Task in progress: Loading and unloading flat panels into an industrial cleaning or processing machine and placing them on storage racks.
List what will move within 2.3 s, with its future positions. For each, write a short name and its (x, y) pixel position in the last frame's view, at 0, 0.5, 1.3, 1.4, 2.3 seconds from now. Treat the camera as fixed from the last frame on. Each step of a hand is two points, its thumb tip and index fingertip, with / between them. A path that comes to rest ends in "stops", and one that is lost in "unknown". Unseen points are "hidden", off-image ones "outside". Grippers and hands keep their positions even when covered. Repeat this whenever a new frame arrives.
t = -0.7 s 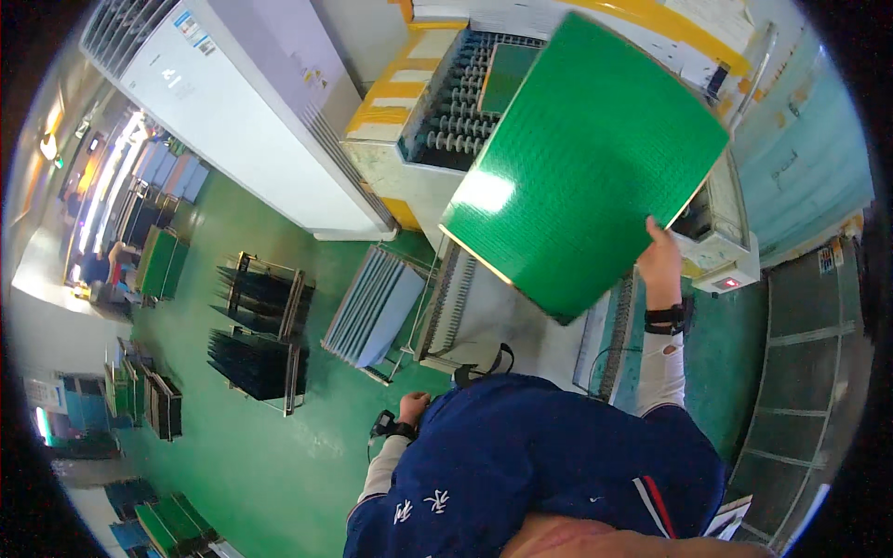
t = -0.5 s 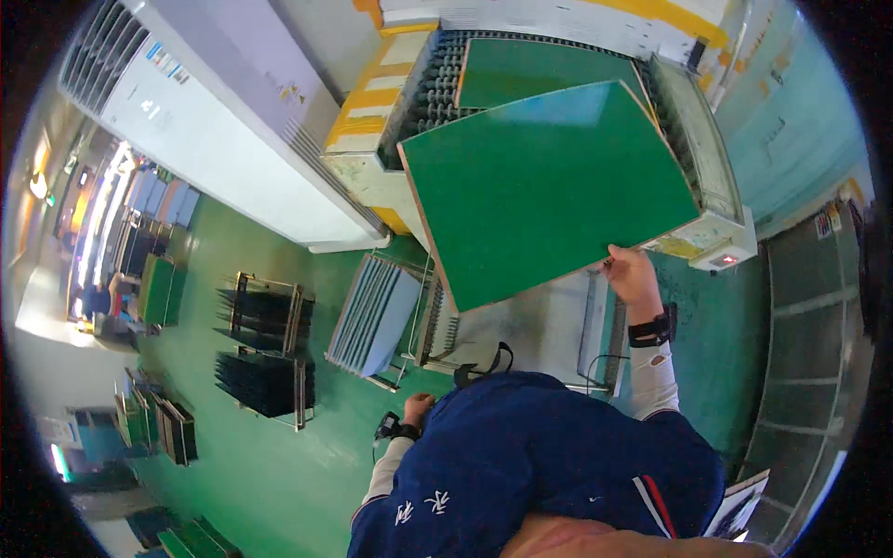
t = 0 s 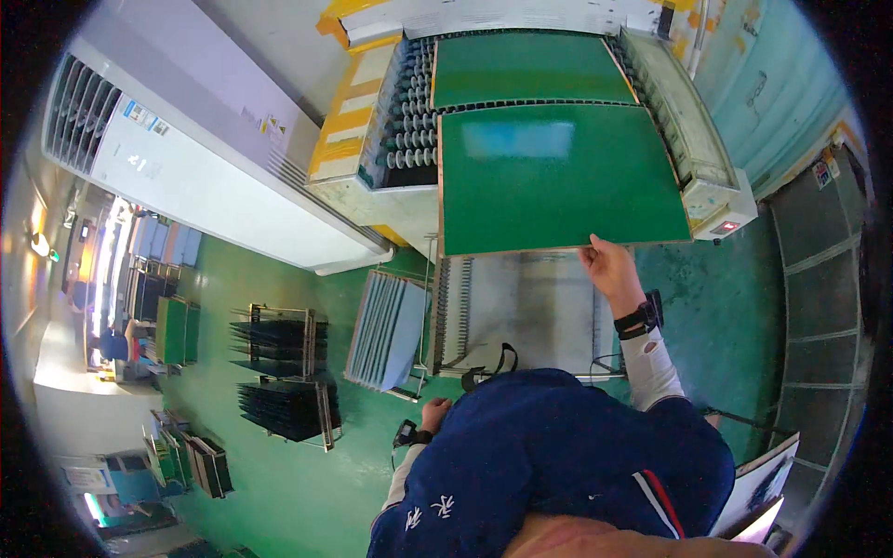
green circuit board panel: (558, 174) (551, 159) (550, 147) (544, 146) (534, 135)
left hand: (450, 400)/(447, 402) (449, 404)/(446, 405) (449, 409)/(447, 410) (448, 410)/(446, 411) (483, 377)/(476, 387)
right hand: (597, 236)/(596, 238) (583, 216)/(577, 223) (574, 202)/(571, 209) (573, 202)/(569, 209) (566, 184)/(556, 195)

